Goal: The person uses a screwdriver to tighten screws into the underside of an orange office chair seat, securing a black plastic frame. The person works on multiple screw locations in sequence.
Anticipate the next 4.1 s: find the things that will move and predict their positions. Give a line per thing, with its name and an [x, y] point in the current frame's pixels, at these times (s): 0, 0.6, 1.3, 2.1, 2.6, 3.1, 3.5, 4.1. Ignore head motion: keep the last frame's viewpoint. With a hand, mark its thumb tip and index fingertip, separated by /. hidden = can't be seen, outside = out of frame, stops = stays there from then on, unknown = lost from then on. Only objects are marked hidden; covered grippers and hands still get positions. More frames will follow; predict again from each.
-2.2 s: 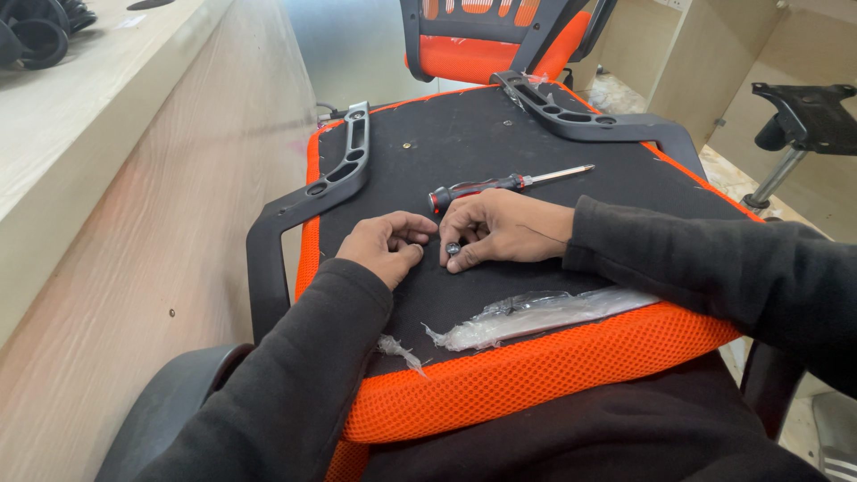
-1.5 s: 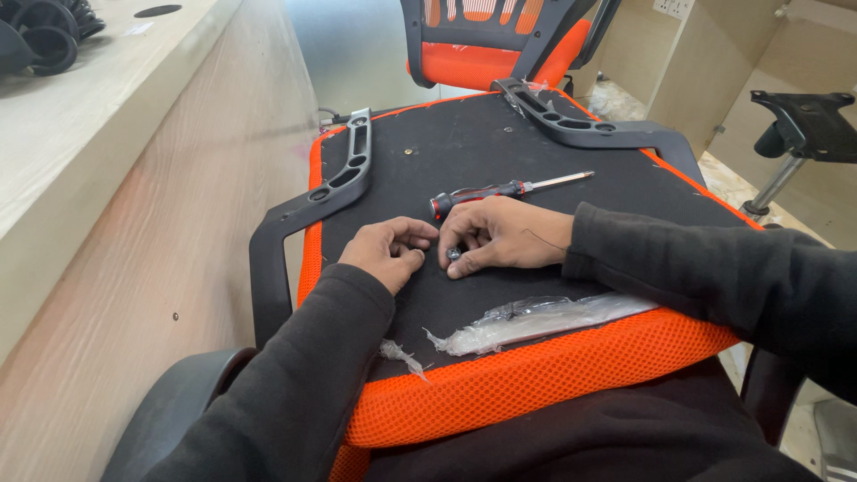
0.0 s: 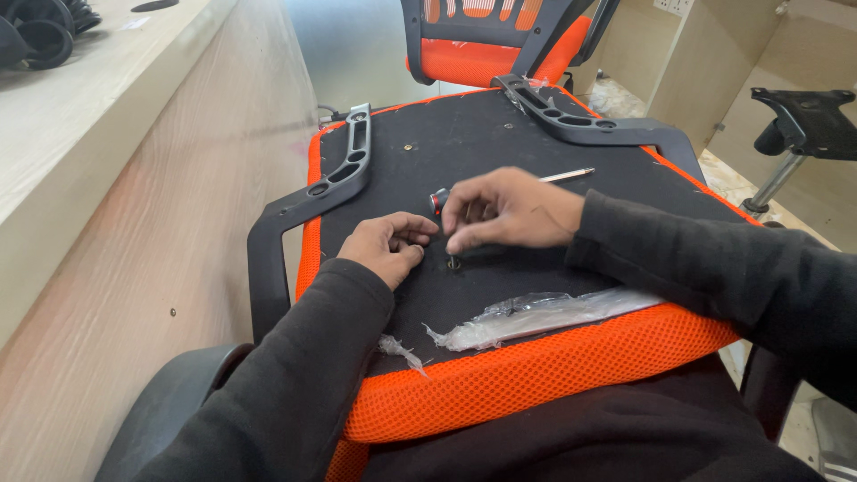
red and black screwdriver: [549, 178] [479, 182] [442, 134] [433, 149] [431, 149] [424, 144] [433, 142] [425, 146]
left hand: [421, 251]/[436, 228] [450, 259]/[446, 252] [448, 259]/[442, 249] [455, 244]/[448, 232] [453, 243]/[457, 234] [457, 239]/[466, 234] stops
right hand: [457, 249]/[456, 237] [508, 185]/[505, 191] [438, 179]/[436, 185] [436, 202]/[444, 198] [438, 207]/[439, 204] [441, 203]/[429, 204] stops

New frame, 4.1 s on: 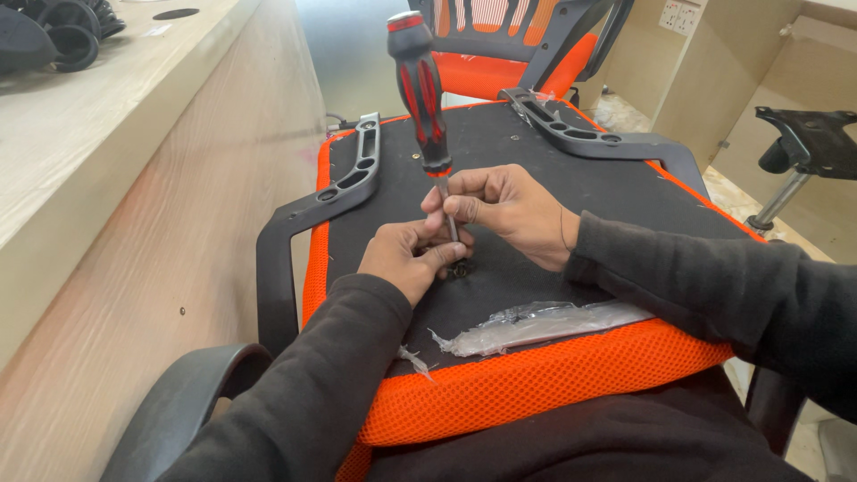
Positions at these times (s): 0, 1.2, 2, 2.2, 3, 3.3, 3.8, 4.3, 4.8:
red and black screwdriver: [435, 154] [449, 155] [447, 159] [442, 164] [452, 167] [446, 168] stops
left hand: [468, 246]/[472, 237] [463, 253]/[462, 242] [461, 254]/[463, 244] [470, 250]/[475, 242] [462, 264]/[457, 252] [467, 261]/[464, 247] stops

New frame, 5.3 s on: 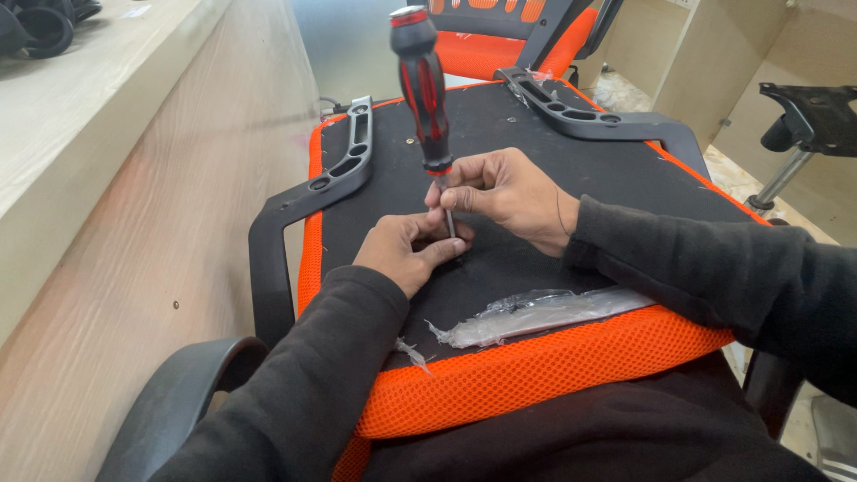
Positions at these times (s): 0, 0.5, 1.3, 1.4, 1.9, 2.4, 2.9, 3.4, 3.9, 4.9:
red and black screwdriver: [435, 153] [439, 161] [423, 164] [433, 164] [432, 165] [434, 164] [438, 174] [444, 167] [442, 158] [485, 83]
left hand: [464, 245]/[469, 235] [456, 252]/[460, 243] [464, 249]/[470, 243] [464, 248]/[468, 239] [455, 251]/[456, 246] [456, 247]/[462, 242] [459, 255]/[459, 251] [459, 254]/[459, 246] [461, 251]/[467, 245] [440, 171]/[441, 160]
right hand: [443, 200]/[434, 203] [442, 208]/[441, 207] [447, 208]/[438, 210] [444, 206]/[445, 207] [442, 209]/[445, 204] [443, 208]/[439, 198] [443, 211]/[445, 198] [447, 214]/[438, 214] [444, 167]/[418, 167] [491, 62]/[475, 73]

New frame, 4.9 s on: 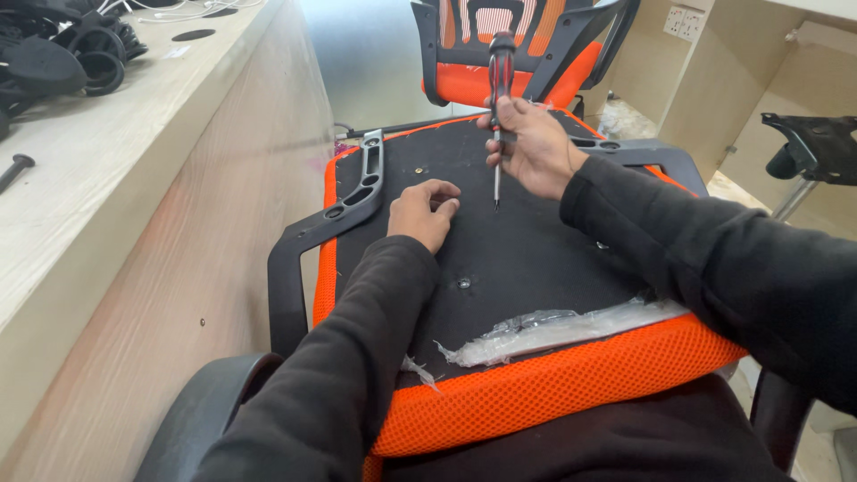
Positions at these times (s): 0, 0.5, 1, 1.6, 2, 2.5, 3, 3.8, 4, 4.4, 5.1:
red and black screwdriver: [499, 118] [467, 116] [445, 113] [431, 99] [436, 94] [414, 97] [408, 100] [421, 101] [419, 102] [418, 99] [407, 99]
left hand: [454, 203]/[455, 191] [451, 199]/[447, 185] [443, 186]/[439, 179] [428, 159]/[411, 132] [429, 173]/[416, 146] [425, 172]/[418, 149] [434, 164]/[424, 151] [435, 156]/[426, 154] [435, 152]/[428, 149] [438, 154]/[430, 156] [429, 157]/[425, 149]
right hand: [505, 98]/[489, 107] [457, 123]/[459, 108] [434, 152]/[426, 141] [425, 136]/[420, 138] [430, 130]/[425, 132] [423, 135]/[418, 135] [421, 135]/[413, 134] [400, 109]/[403, 101] [402, 111]/[402, 102] [403, 102]/[398, 97] [415, 91]/[401, 100]

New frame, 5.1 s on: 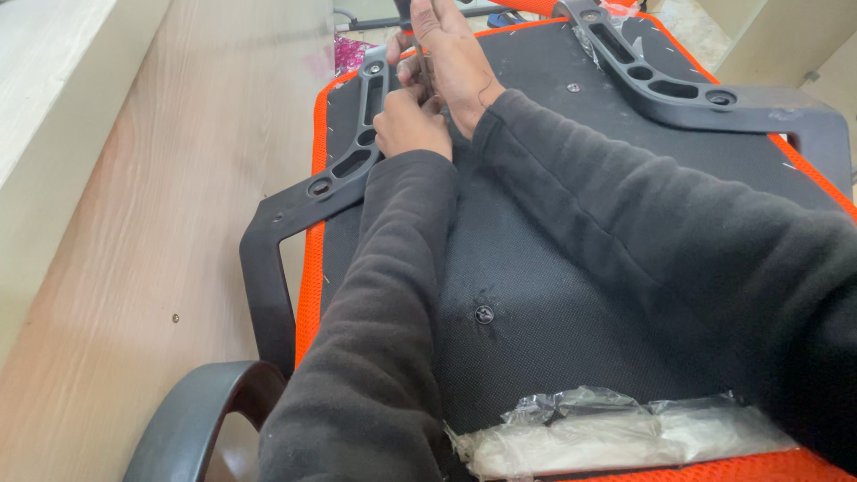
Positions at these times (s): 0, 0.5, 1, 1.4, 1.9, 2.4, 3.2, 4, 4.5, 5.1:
red and black screwdriver: [407, 16] [399, 15] [419, 10] [408, 19] [420, 53] [407, 32] [396, 19] [424, 14] [406, 20] [404, 28]
left hand: [435, 100]/[430, 89] [439, 94]/[429, 97] [432, 89]/[426, 74] [432, 98]/[425, 91] [434, 109]/[416, 99] [435, 107]/[413, 95] [435, 108]/[418, 94] [439, 112]/[425, 102] [434, 101]/[424, 85] [436, 103]/[420, 88]
right hand: [418, 6]/[398, 18] [409, 50]/[404, 49] [418, 57]/[420, 52] [411, 58]/[404, 59] [417, 10]/[408, 34] [404, 60]/[408, 53] [412, 59]/[415, 52] [423, 44]/[425, 52] [412, 60]/[418, 47] [409, 59]/[411, 52]

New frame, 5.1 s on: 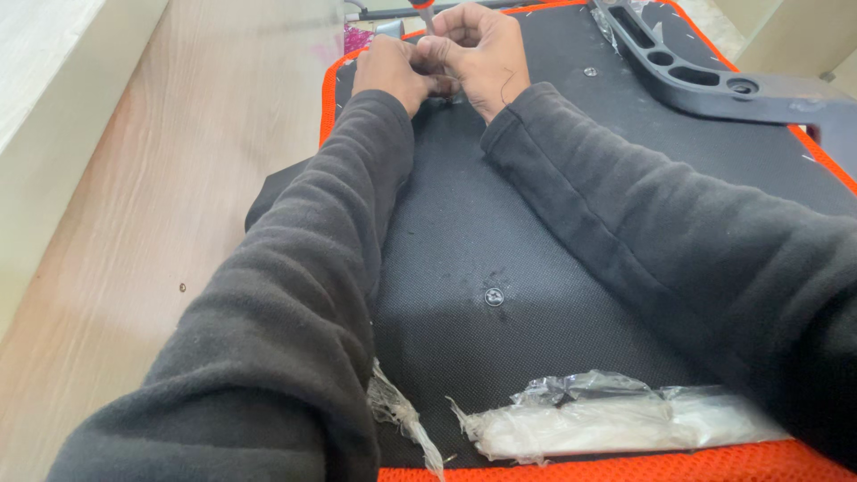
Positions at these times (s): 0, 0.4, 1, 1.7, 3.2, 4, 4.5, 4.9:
red and black screwdriver: [424, 8] [427, 12] [425, 21] [430, 28] [446, 28] [430, 18] [432, 35] [435, 54]
right hand: [429, 40]/[430, 33] [428, 39]/[426, 36] [420, 43]/[422, 35] [429, 37]/[419, 34] [443, 25]/[432, 35] [425, 37]/[426, 35] stops

